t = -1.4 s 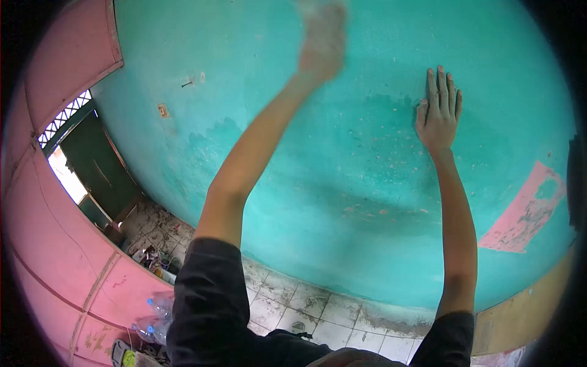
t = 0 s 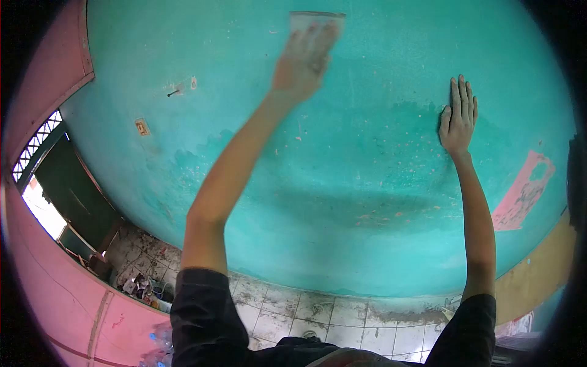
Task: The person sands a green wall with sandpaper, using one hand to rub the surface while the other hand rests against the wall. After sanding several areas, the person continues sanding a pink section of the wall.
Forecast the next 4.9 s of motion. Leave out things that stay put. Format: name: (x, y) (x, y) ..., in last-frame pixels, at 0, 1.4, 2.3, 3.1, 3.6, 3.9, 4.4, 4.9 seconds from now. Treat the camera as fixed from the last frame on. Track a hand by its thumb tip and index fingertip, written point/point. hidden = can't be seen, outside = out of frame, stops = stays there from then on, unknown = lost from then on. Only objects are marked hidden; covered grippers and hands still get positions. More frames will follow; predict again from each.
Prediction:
sheet of sandpaper: (315, 33) (264, 15) outside outside outside (482, 10) outside outside
left hand: (319, 47)/(314, 17) (286, 14)/(260, 3) outside outside outside (476, 7)/outside outside outside
right hand: (452, 105)/(454, 79) (454, 114)/(456, 89) (494, 139)/(500, 115) (503, 142)/(509, 121) stops

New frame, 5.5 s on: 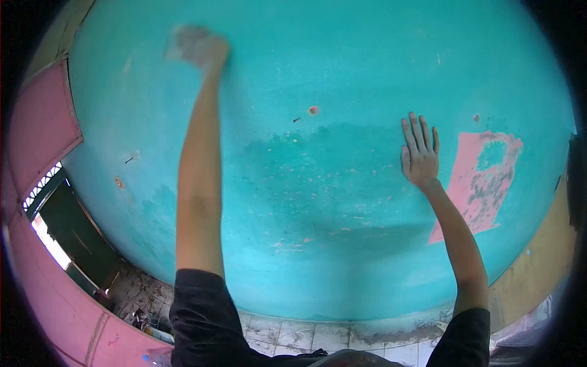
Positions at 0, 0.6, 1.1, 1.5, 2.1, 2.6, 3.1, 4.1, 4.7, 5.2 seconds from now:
sheet of sandpaper: (186, 43) (227, 23) (177, 70) (349, 65) (309, 203) (371, 77) outside hidden hidden (291, 4)
left hand: (213, 37)/(193, 26) (259, 16)/(238, 6) (201, 57)/(184, 53) (352, 83)/(350, 70) (297, 184)/(297, 185) (254, 128)/(245, 98) (244, 123)/(238, 101) (227, 135)/(223, 114) (227, 139)/(223, 118) unknown
right hand: (407, 145)/(405, 120) (409, 151)/(405, 125) (410, 151)/(406, 127) (405, 149)/(409, 122) (312, 201)/(312, 178) (361, 71)/(355, 36) (315, 1)/outside outside outside (288, 15)/(282, 7)

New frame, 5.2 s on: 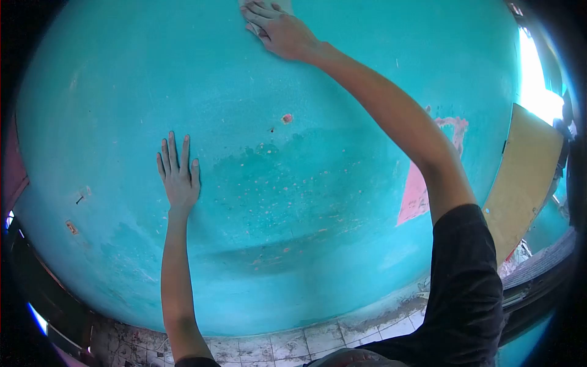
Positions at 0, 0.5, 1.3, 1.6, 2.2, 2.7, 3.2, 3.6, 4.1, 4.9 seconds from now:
sheet of sandpaper: (266, 9) hidden hidden (308, 13) (336, 13) (196, 27) (139, 62) (119, 73) (164, 41) (202, 28)

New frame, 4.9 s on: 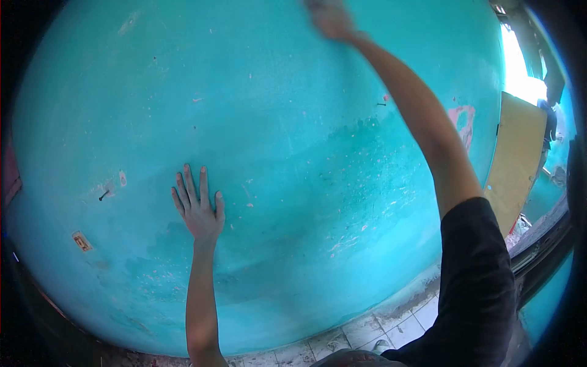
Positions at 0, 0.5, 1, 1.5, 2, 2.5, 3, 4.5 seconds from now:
sheet of sandpaper: (324, 6) (285, 14) (245, 24) (205, 39) (297, 15) (372, 14) (402, 37) (315, 15)
left hand: (216, 190)/(202, 167) (216, 192)/(201, 168) (216, 192)/(202, 168) (217, 192)/(202, 169) (217, 192)/(202, 169) (217, 193)/(201, 171) (217, 193)/(201, 171) (243, 197)/(200, 160)
right hand: (306, 1)/outside (282, 27)/(273, 9) (251, 39)/(235, 17) (218, 43)/(208, 25) (286, 2)/outside (348, 10)/outside (371, 25)/(382, 13) (312, 35)/(303, 5)

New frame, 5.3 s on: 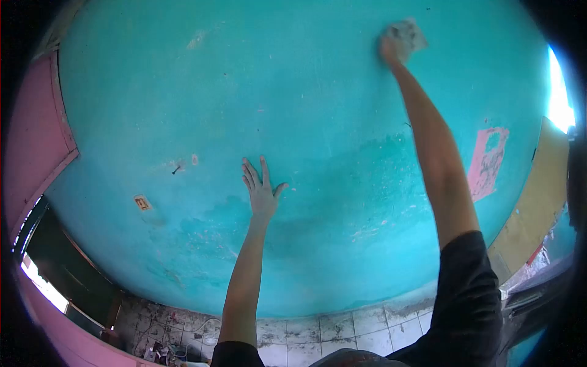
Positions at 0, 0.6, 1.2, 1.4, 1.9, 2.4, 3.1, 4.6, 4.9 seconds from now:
sheet of sandpaper: (406, 37) (387, 33) (371, 31) (293, 51) (296, 39) (331, 42) (341, 70) (411, 67) (315, 95)
left hand: (287, 183)/(260, 157) (288, 183)/(261, 158) (312, 173)/(288, 140) (309, 175)/(284, 142) (308, 176)/(282, 144) stops
right hand: (371, 26)/(380, 12) (365, 38)/(376, 21) (351, 41)/(360, 22) (304, 63)/(287, 42) (300, 53)/(289, 28) (334, 54)/(336, 29) (346, 84)/(334, 63) (395, 65)/(410, 54) (322, 112)/(302, 96)

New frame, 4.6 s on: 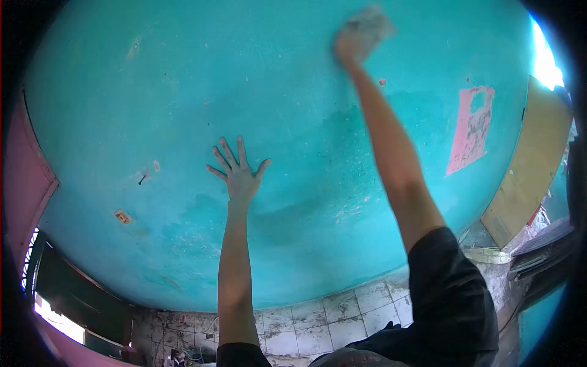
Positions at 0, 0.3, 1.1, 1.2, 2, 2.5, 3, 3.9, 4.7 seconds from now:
sheet of sandpaper: (370, 27) (259, 75) outside outside (247, 81) (279, 71) (260, 84) (436, 38) (411, 1)
left hand: (269, 161)/(236, 137) (268, 162)/(236, 138) (267, 164)/(237, 139) (267, 164)/(237, 139) (266, 165)/(239, 139) (274, 156)/(240, 142) (282, 166)/(241, 147) (275, 175)/(235, 153) (331, 132)/(299, 119)
right hand: (350, 27)/(366, 13) (270, 92)/(245, 79) outside (283, 4)/outside (262, 92)/(241, 74) (284, 85)/(273, 59) (273, 89)/(259, 67) (392, 24)/(396, 9) (399, 1)/outside

